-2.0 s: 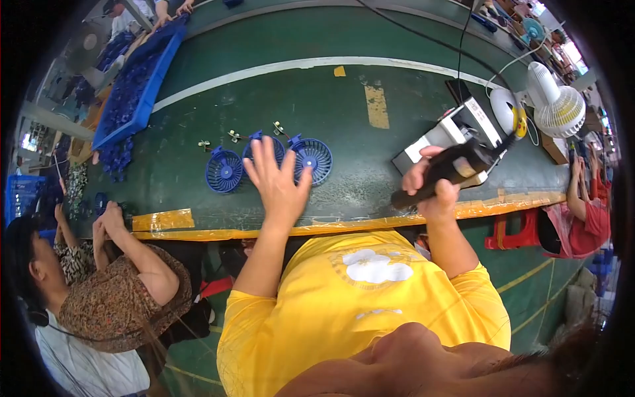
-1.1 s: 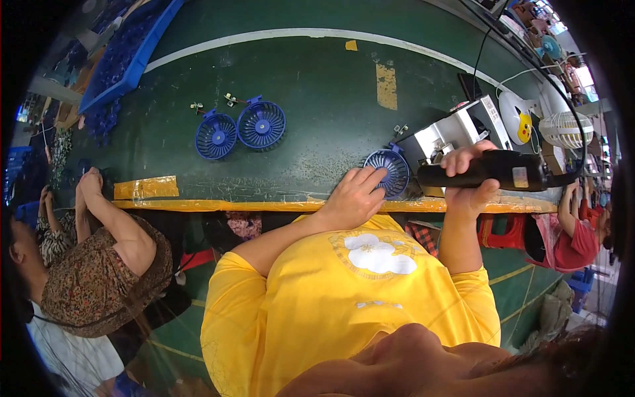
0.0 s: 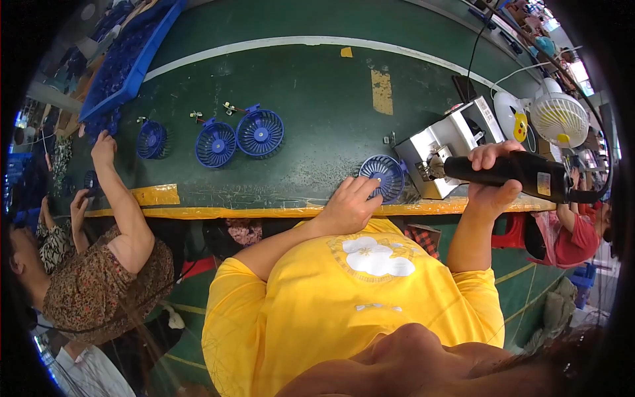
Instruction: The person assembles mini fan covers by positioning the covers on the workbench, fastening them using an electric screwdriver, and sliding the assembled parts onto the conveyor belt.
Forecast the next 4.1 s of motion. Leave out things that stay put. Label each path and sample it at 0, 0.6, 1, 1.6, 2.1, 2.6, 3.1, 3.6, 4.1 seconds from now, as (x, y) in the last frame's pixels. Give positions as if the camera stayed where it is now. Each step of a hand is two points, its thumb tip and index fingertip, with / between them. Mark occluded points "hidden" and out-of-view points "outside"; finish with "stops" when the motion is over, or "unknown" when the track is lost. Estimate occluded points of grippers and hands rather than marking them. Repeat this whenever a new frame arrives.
black electric screwdriver: (506, 173) (444, 167) (427, 162) (500, 185) (489, 172) (436, 183) (482, 178) (467, 171) (417, 165)
blue mini fan cover: (381, 179) (383, 187) (379, 186) (337, 30) stops
blue mini fan cover: (260, 133) (260, 133) (260, 133) (268, 132) (386, 178) (377, 178) (377, 182) (379, 188) (376, 192)
left hand: (373, 214)/(378, 207) (370, 222)/(377, 214) (365, 218)/(373, 209) (319, 162)/(323, 144) (370, 207)/(374, 197) (375, 215)/(376, 203) (370, 217)/(371, 207) (369, 214)/(371, 207) (365, 211)/(367, 206)
right hand: (518, 199)/(506, 150) (439, 198)/(430, 149) (411, 193)/(406, 151) (500, 215)/(494, 159) (498, 198)/(482, 154) (423, 216)/(417, 170) (483, 209)/(467, 157) (471, 200)/(456, 152) (397, 196)/(392, 158)

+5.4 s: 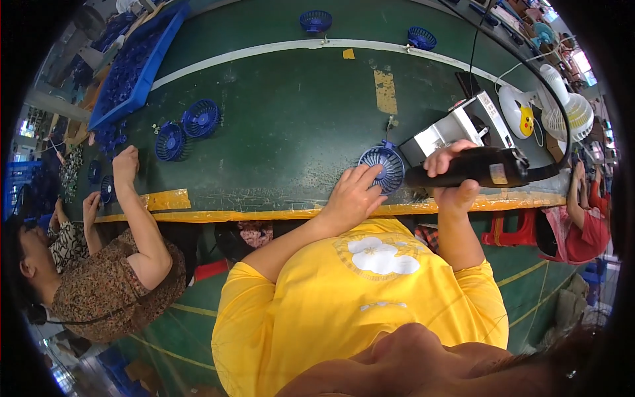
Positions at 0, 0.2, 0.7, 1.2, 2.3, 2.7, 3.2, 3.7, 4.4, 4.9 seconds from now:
black electric screwdriver: (468, 169) (447, 167) (449, 164) (505, 170) (433, 143) (425, 143) (420, 141) (429, 149) (511, 183) (463, 185)
blue mini fan cover: (381, 170) (380, 169) (382, 170) (391, 177) (372, 182) (369, 181) (360, 177) (348, 188) (262, 50) (262, 50)
blue mini fan cover: (201, 118) (201, 118) (201, 118) (201, 118) (201, 118) (201, 118) (201, 118) (201, 118) (317, 142) (382, 182)
left hand: (384, 206)/(379, 197) (384, 207)/(379, 198) (381, 207)/(379, 199) (379, 213)/(386, 205) (375, 215)/(381, 207) (376, 215)/(382, 207) (374, 214)/(380, 206) (359, 204)/(364, 197) (324, 179)/(327, 169) (380, 217)/(381, 208)
right hand: (474, 198)/(458, 150) (440, 198)/(432, 152) (442, 195)/(432, 150) (511, 196)/(493, 151) (423, 169)/(411, 130) (415, 172)/(402, 131) (407, 171)/(395, 131) (424, 172)/(409, 130) (516, 211)/(507, 161) (466, 217)/(449, 166)

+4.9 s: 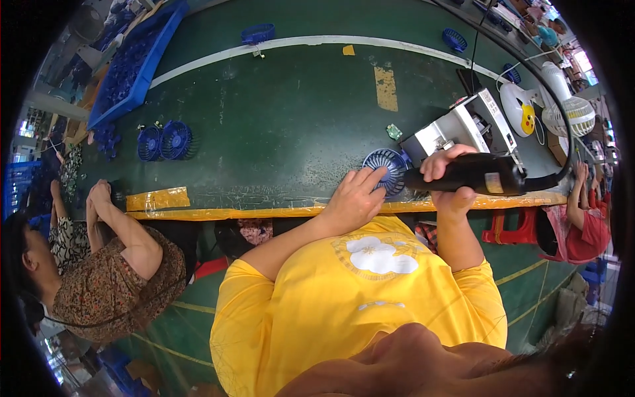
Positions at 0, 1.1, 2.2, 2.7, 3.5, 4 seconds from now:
black electric screwdriver: (466, 175) (510, 169) (439, 151) (517, 177) (462, 179) (461, 176)
blue mini fan cover: (176, 141) (176, 141) (176, 141) (256, 134) (393, 180) (402, 188)
blue mini fan cover: (385, 172) (387, 172) (382, 185) (384, 29) stops
left hand: (382, 208)/(383, 199) (384, 214)/(386, 207) (374, 213)/(378, 206) (316, 157)/(309, 137) (389, 213)/(385, 205) (393, 217)/(389, 210)
right hand: (471, 206)/(453, 155) (513, 195)/(502, 145) (430, 179)/(416, 139) (528, 208)/(509, 150) (452, 210)/(444, 160) (454, 204)/(441, 156)

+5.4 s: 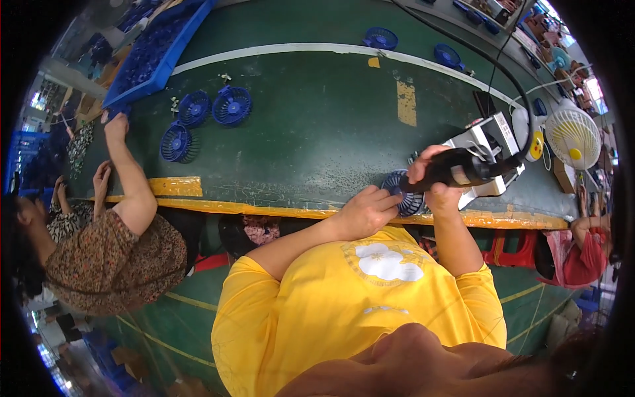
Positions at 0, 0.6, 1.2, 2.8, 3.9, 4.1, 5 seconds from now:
black electric screwdriver: (446, 171) (539, 200) (493, 190) (461, 163) (457, 158) (485, 157) (501, 176)
blue mini fan cover: (404, 193) (418, 48) stops
blue mini fan cover: (231, 105) (281, 113) (412, 189) (412, 192) (419, 191) (417, 186) (369, 114)
left hand: (390, 225)/(392, 221) (367, 188)/(369, 179) (412, 224)/(409, 216) (401, 222)/(403, 216) (409, 217)/(410, 211) (409, 215)/(410, 209) (352, 139)/(357, 123)
right hand: (435, 200)/(429, 159) (546, 227)/(536, 174) (494, 217)/(480, 174) (446, 190)/(438, 154) (436, 181)/(432, 149) (489, 170)/(468, 140) (520, 197)/(497, 156)

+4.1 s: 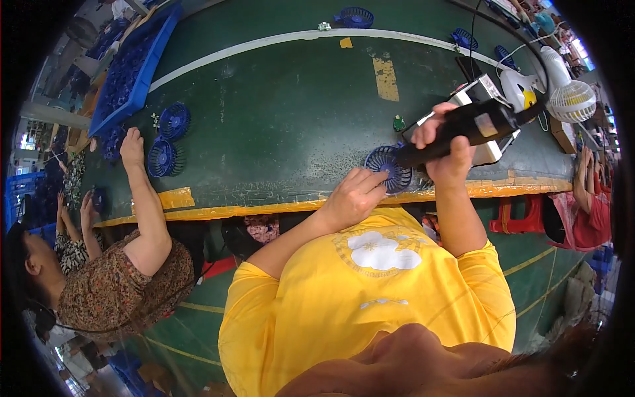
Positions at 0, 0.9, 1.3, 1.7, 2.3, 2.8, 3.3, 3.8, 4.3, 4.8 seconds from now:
black electric screwdriver: (459, 132) (482, 157) (438, 187) (457, 172) (506, 153) (430, 158) (451, 152) (487, 148) (408, 139) (492, 150)
blue mini fan cover: (388, 169) (323, 98) (277, 29) stops
blue mini fan cover: (174, 120) (174, 120) (157, 134) (246, 141) (384, 168) (377, 164) (378, 166) (386, 174) (383, 174) (224, 46)
blue mini fan cover: (161, 157) (161, 157) (139, 175) (195, 170) (198, 165) stops
left hand: (383, 202)/(382, 195) (305, 130)/(307, 112) (178, 144)/(172, 130) (266, 180)/(262, 168) (383, 208)/(385, 199) (377, 201)/(374, 193) (376, 206)/(375, 199) (375, 211)/(375, 206) (365, 211)/(365, 206) (346, 192)/(348, 186)
right hand: (465, 150)/(437, 113) (507, 185)/(475, 130) (439, 224)/(420, 164) (465, 207)/(440, 154) (520, 179)/(498, 136) (427, 191)/(415, 142) (455, 185)/(437, 129) (506, 178)/(478, 128) (391, 176)/(384, 131) (509, 183)/(482, 117)

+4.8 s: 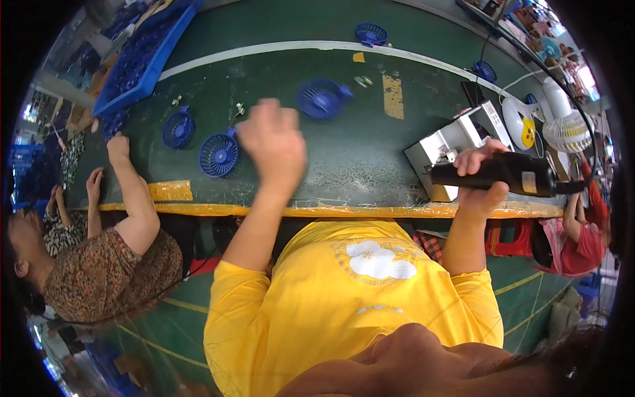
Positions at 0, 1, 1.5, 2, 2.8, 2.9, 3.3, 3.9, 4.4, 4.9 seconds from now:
black electric screwdriver: (494, 173) (473, 178) (427, 185) (447, 181) (450, 173) (435, 172) (409, 164) (454, 184) (518, 173) (475, 165)
blue mini fan cover: (218, 155) (385, 182) (371, 182) (376, 183) (378, 188) (378, 190) (372, 189) (290, 37) stops
blue mini fan cover: (179, 130) (179, 130) (179, 130) (179, 130) (179, 130) (179, 130) (179, 130) (179, 130) (294, 140) (389, 170)
left hand: (359, 199)/(362, 193) (385, 217)/(381, 207) (379, 218)/(372, 210) (380, 218)/(375, 208) (378, 223)/(375, 215) (377, 225)/(373, 217) (372, 226)/(369, 219) (259, 144)/(255, 137) (324, 175)/(318, 161) (385, 204)/(381, 197)
right hand: (506, 200)/(489, 145) (486, 206)/(462, 160) (420, 217)/(412, 171) (448, 215)/(431, 164) (450, 203)/(436, 153) (426, 205)/(418, 154) (389, 196)/(386, 156) (458, 209)/(443, 159) (525, 202)/(515, 150) (485, 189)/(465, 146)

